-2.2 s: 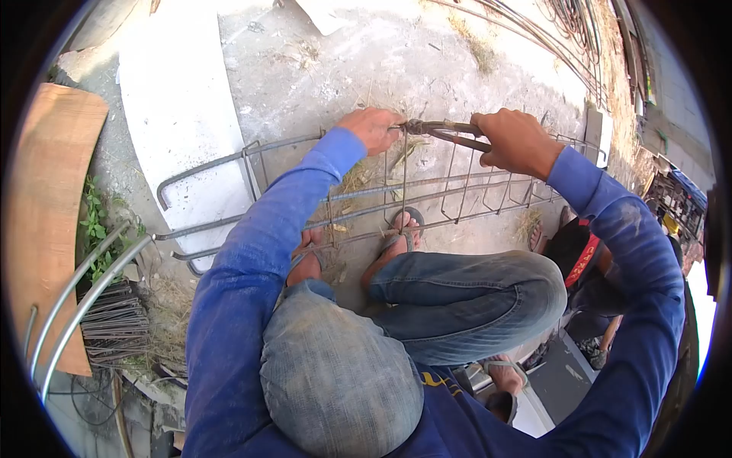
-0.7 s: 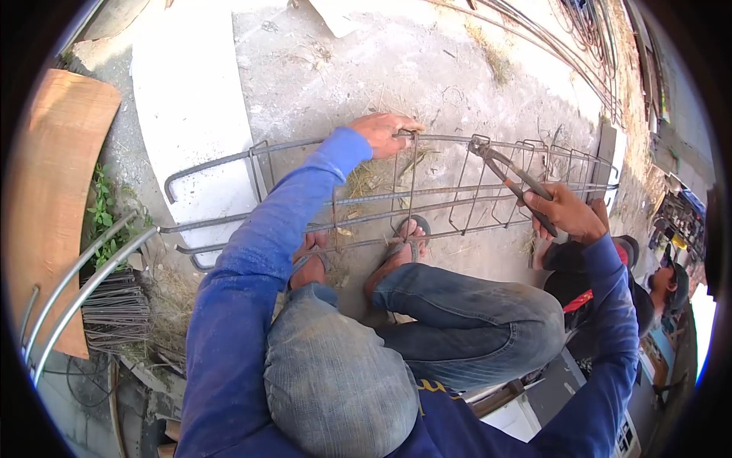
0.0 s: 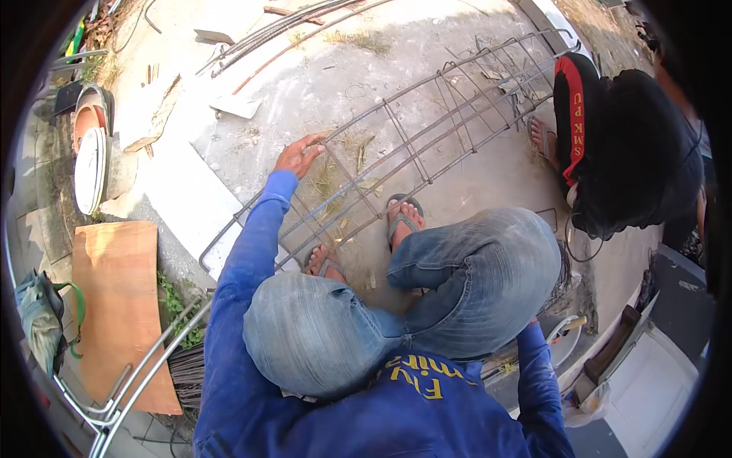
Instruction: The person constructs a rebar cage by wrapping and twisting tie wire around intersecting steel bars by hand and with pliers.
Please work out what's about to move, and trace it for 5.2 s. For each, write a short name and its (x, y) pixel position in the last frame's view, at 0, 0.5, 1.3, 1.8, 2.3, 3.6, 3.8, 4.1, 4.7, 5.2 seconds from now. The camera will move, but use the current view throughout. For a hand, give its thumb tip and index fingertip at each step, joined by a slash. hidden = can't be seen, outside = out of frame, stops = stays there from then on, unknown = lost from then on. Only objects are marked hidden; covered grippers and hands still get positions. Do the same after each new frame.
metal pliers: (483, 127) (566, 157) (385, 116) (412, 129) (423, 140) (412, 196) (436, 109) (447, 147) (470, 128) hidden
short piece of tie wire: hidden hidden hidden hidden hidden (326, 104) (354, 130) (403, 121) (232, 121) (302, 141)
left hand: (321, 150)/(321, 132) (158, 270)/(148, 253) (135, 410)/(118, 380) (389, 158)/(402, 125) (382, 118)/(395, 93) (311, 111)/(304, 108) (280, 146)/(284, 143) (274, 98)/(271, 91) (163, 124)/(168, 116) (272, 131)/(267, 125)
right hand: (515, 297)/(510, 301) (559, 190)/(546, 172) (464, 191)/(451, 153) (474, 178)/(471, 151) (458, 181)/(447, 169) (496, 198)/(475, 185) (523, 170)/(505, 139) (520, 166)/(498, 145) (511, 169)/(492, 126) (506, 249)/(504, 238)

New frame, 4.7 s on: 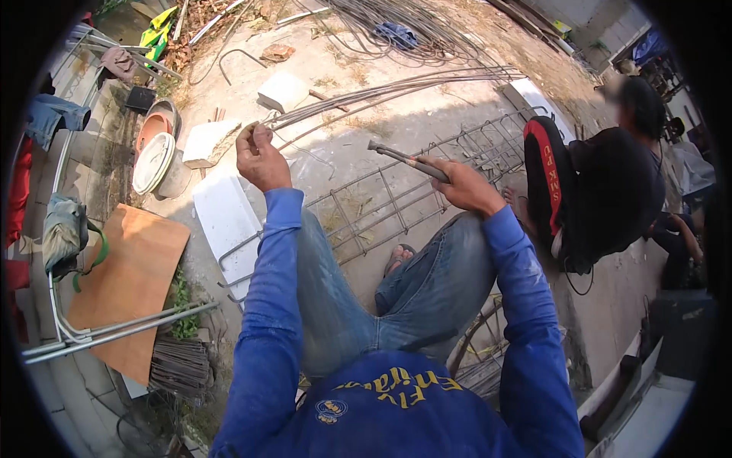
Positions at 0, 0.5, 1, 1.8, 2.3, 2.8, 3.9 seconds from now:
metal pliers: (409, 161) hidden hidden hidden hidden hidden (443, 276)
short piece of tie wire: (286, 139) (317, 167) (364, 181) (341, 188) (344, 200) (350, 181) hidden
left hand: (256, 127)/(258, 125) (302, 156)/(300, 154) (352, 178)/(351, 178) (329, 201)/(340, 196) (341, 207)/(345, 201) (343, 193)/(341, 181) (371, 165)/(370, 177)
right hand: (437, 183)/(419, 156) (473, 286)/(473, 281) (460, 164)/(447, 158) (362, 170)/(366, 167) (360, 203)/(360, 197) (364, 179)/(363, 174) (406, 228)/(407, 239)

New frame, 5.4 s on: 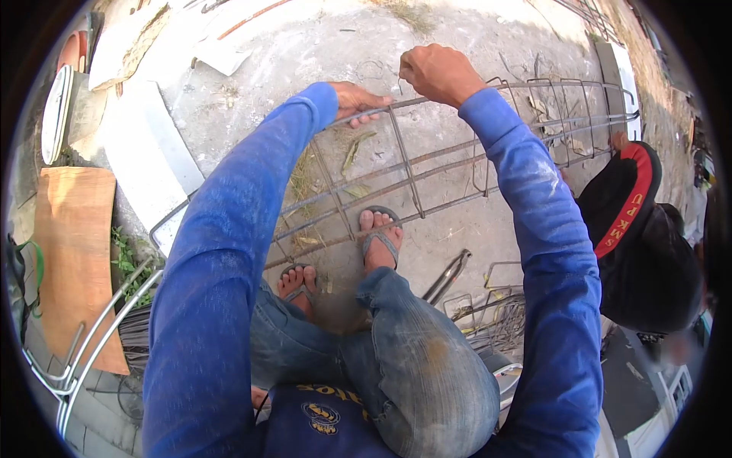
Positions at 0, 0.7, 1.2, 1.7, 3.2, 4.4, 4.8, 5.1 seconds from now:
short piece of tie wire: (400, 87) (390, 104) (390, 106) (390, 103) (389, 115) (379, 115) (379, 112) (383, 82)
left hand: (394, 101)/(383, 115) (396, 98)/(386, 117) (394, 98)/(391, 117) (398, 95)/(398, 120) (393, 97)/(388, 118) (391, 100)/(373, 115) (391, 98)/(382, 117) (386, 101)/(362, 103)
right hand: (407, 71)/(413, 69) (397, 99)/(402, 102) (397, 103)/(400, 103) (392, 94)/(395, 95) (392, 151)/(390, 136) (343, 147)/(368, 124) (347, 139)/(367, 123) (393, 74)/(403, 82)

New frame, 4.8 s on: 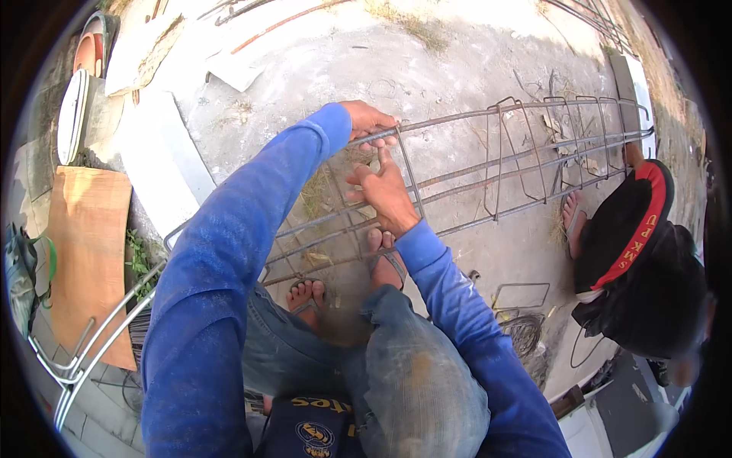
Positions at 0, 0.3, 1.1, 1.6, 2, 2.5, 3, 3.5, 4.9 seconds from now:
metal pliers: (472, 277) (472, 277) (472, 277) (472, 277) (472, 277) (472, 277) (460, 291) (476, 215) (405, 110)
short piece of tie wire: (390, 133) (394, 103) (395, 106) (396, 119) (396, 125) (397, 119) (404, 116) (401, 116) (389, 129)
left hand: (402, 120)/(393, 137) (398, 122)/(374, 122) (399, 136)/(397, 120) (393, 137)/(392, 120) (396, 138)/(394, 124) (392, 135)/(390, 119) (394, 138)/(392, 124) (392, 136)/(391, 130) (393, 137)/(392, 136)
right hand: (357, 161)/(379, 143) (404, 95)/(414, 103) (395, 100)/(398, 101) (404, 120)/(399, 105) (397, 121)/(407, 116) (461, 158)/(477, 146) (443, 302)/(465, 294) (492, 238)/(487, 201) (447, 96)/(438, 83)

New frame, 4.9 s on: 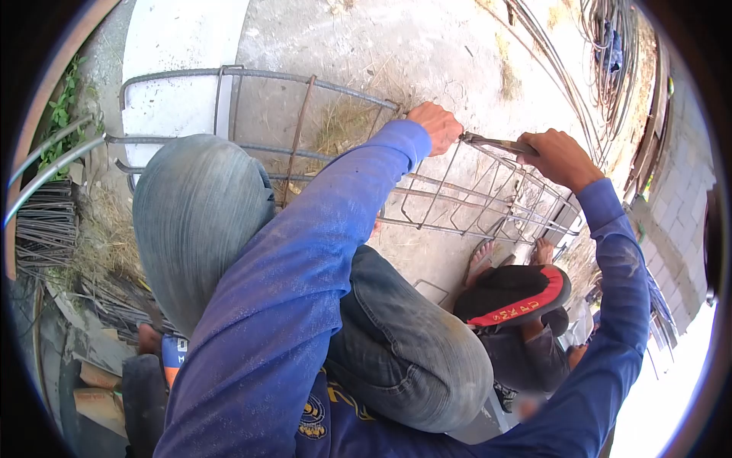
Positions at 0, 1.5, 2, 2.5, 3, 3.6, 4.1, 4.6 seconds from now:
right hand: (527, 160)/(524, 145) (519, 168)/(541, 154) (521, 187)/(526, 180) (520, 172)/(538, 161) (534, 169)/(528, 139) (528, 186)/(535, 162) (523, 176)/(542, 169) (529, 185)/(531, 155)

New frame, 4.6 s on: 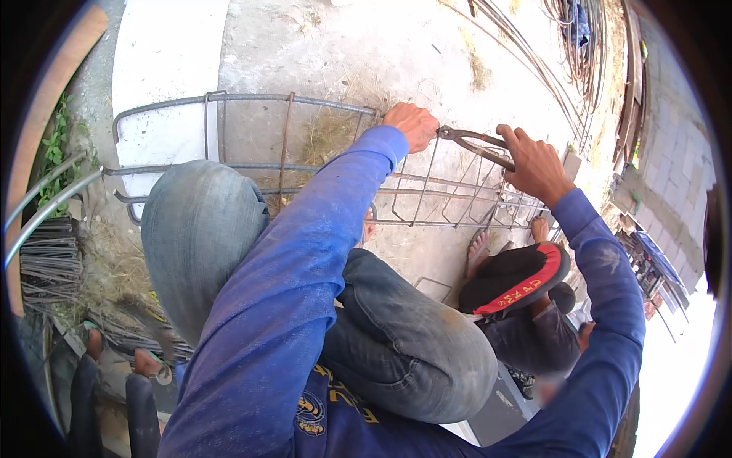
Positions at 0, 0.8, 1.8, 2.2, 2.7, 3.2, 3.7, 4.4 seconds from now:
metal pliers: (478, 144) (478, 152) (438, 183) (441, 182) (435, 188) (473, 216) (457, 359) hidden
left hand: (430, 136)/(426, 133) (429, 132)/(425, 133) (433, 137)/(430, 131) (431, 138)/(424, 134) (431, 136)/(423, 133) (426, 140)/(419, 133) (505, 292)/(498, 171) unknown
right hand: (510, 166)/(507, 138) (501, 179)/(505, 153) (438, 216)/(434, 199) (444, 217)/(439, 203) (443, 218)/(437, 191) (460, 240)/(472, 215) (452, 381)/(457, 356) unknown

